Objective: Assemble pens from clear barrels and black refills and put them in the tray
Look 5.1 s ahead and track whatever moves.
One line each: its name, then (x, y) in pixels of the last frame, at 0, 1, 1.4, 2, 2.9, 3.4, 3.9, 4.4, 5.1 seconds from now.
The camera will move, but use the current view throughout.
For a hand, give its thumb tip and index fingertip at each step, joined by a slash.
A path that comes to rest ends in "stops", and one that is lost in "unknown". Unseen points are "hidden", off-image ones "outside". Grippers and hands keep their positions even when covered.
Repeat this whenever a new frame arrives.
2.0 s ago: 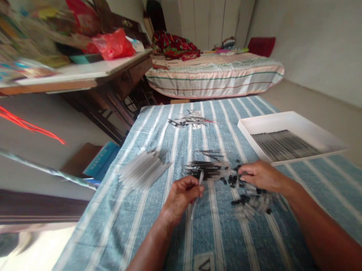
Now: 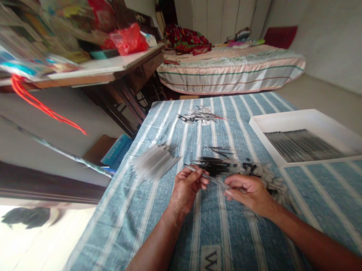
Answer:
clear pen barrel with black refill: (206, 177) (206, 175) (215, 174) (294, 141) hidden hidden hidden hidden hidden
small pen cap: (228, 187) (223, 183) (226, 179) hidden hidden hidden hidden hidden hidden
clear pen barrel: hidden hidden hidden hidden hidden hidden (164, 162) (178, 165) (199, 174)
left hand: (204, 170)/(201, 172) (208, 171)/(205, 173) (215, 175)/(212, 172) (168, 158)/(167, 159) (165, 164)/(164, 163) (175, 167)/(174, 166) (174, 168)/(174, 170) (180, 167)/(182, 168) (202, 175)/(207, 174)
right hand: (226, 192)/(225, 190) (223, 186)/(226, 190) (228, 176)/(230, 184) (303, 144)/(301, 148) (300, 147)/(303, 152) (265, 153)/(263, 157) (241, 166)/(238, 167) (242, 169)/(240, 171) (236, 167)/(233, 167)

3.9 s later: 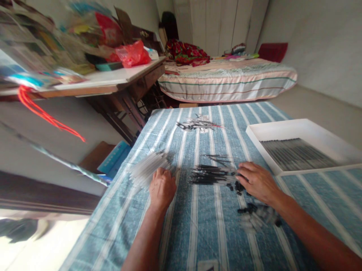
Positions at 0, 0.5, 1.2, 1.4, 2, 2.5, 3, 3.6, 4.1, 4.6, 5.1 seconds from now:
clear pen barrel: (163, 170) (177, 174) (198, 182) (200, 184) (204, 188) (211, 194) (212, 196) (208, 192) (204, 187) (202, 187) (201, 186)
black pen refill: hidden hidden (222, 167) (223, 167) (223, 174) (220, 189) (220, 191) (226, 177) hidden hidden hidden
left hand: (172, 176)/(172, 179) (178, 175)/(180, 177) (201, 184)/(205, 183) (203, 186)/(208, 185) (208, 191)/(212, 191) (217, 198)/(222, 194) (217, 200)/(224, 195) (215, 196)/(218, 194) (207, 190)/(210, 191) (206, 189)/(209, 193) (204, 188)/(208, 190)
right hand: (239, 175)/(236, 176) (240, 178)/(238, 180) (235, 176)/(231, 176) (237, 173)/(232, 175) (236, 176)/(233, 177) (225, 191)/(224, 190) (223, 193)/(222, 192) (235, 175)/(234, 176) (232, 183)/(229, 188) (233, 185)/(230, 190) (234, 182)/(230, 186)

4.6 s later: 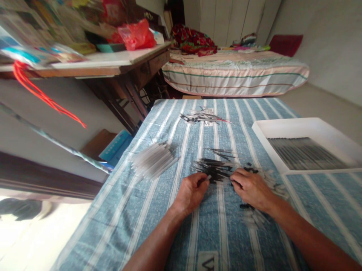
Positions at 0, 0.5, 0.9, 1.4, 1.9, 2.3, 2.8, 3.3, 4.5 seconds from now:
clear pen barrel: (205, 180) (203, 179) (203, 180) (206, 184) (209, 187) (211, 184) (213, 185) (215, 189) (217, 191)
black pen refill: hidden (222, 175) (222, 176) (222, 179) (223, 182) (224, 177) (227, 179) (223, 185) (223, 188)
left hand: (209, 182)/(211, 186) (206, 181)/(210, 184) (206, 182)/(210, 184) (209, 188)/(213, 191) (212, 192)/(213, 196) (218, 188)/(218, 190) (221, 190)/(219, 192) (223, 195)/(223, 195) (223, 196)/(223, 201)
right hand: (235, 180)/(232, 185) (238, 177)/(233, 181) (238, 177)/(234, 180) (238, 179)/(233, 180) (237, 180)/(230, 182) (240, 185)/(234, 183) (239, 181)/(236, 180) (228, 187)/(225, 185) (226, 189)/(225, 188)

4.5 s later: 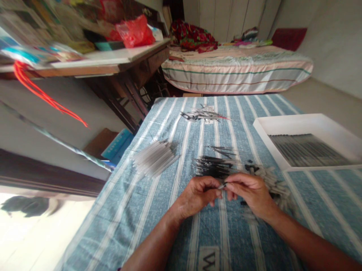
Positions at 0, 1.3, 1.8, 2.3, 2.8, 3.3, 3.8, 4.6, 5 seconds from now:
clear pen barrel: (217, 188) (220, 193) (220, 192) (221, 195) (221, 195) (220, 190) (212, 176) (204, 176) (204, 176)
left hand: (223, 193)/(223, 197) (223, 200)/(222, 201) (223, 200)/(223, 202) (224, 201)/(224, 202) (224, 201)/(222, 203) (220, 195)/(221, 198) (215, 183)/(211, 188) (209, 174)/(206, 177) (210, 174)/(206, 177)
right hand: (227, 186)/(225, 186) (225, 190)/(232, 200) (224, 191)/(229, 199) (224, 193)/(230, 201) (224, 194)/(230, 200) (227, 186)/(236, 199) (247, 169)/(248, 173) (264, 188)/(264, 190) (265, 187)/(263, 189)

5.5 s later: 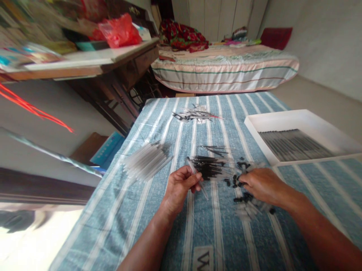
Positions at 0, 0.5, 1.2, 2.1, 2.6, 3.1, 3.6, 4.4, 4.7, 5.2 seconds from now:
small pen cap: hidden hidden hidden hidden (249, 175) (242, 181) (225, 192) (220, 185) stops
right hand: (247, 183)/(245, 187) (251, 183)/(248, 186) (226, 194)/(227, 195) (249, 174)/(246, 178) (255, 182)/(255, 185) (246, 183)/(248, 187) (227, 197)/(228, 199) (222, 190)/(219, 191) (223, 189)/(218, 190) (220, 188)/(218, 193)

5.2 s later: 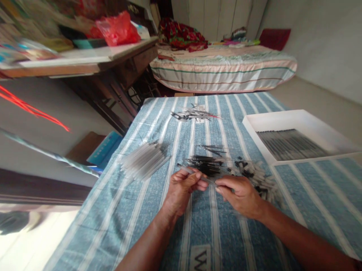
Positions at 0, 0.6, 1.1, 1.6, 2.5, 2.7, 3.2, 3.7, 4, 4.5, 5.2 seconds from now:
clear pen barrel: (199, 175) (201, 174) (232, 149) (288, 143) hidden hidden hidden hidden hidden hidden hidden
clear pen barrel: hidden hidden hidden hidden hidden hidden (154, 160) (154, 160) (166, 164) (184, 170) (188, 174)
left hand: (203, 174)/(200, 173) (202, 173)/(201, 171) (193, 168)/(191, 165) (156, 158)/(154, 158) (155, 165)/(154, 162) (161, 165)/(160, 161) (163, 167)/(164, 167) (162, 167)/(165, 170) (169, 167)/(172, 168) (186, 173)/(191, 170) (188, 176)/(193, 176)
right hand: (218, 188)/(216, 192) (218, 185)/(217, 190) (249, 157)/(246, 162) (297, 145)/(295, 149) unknown

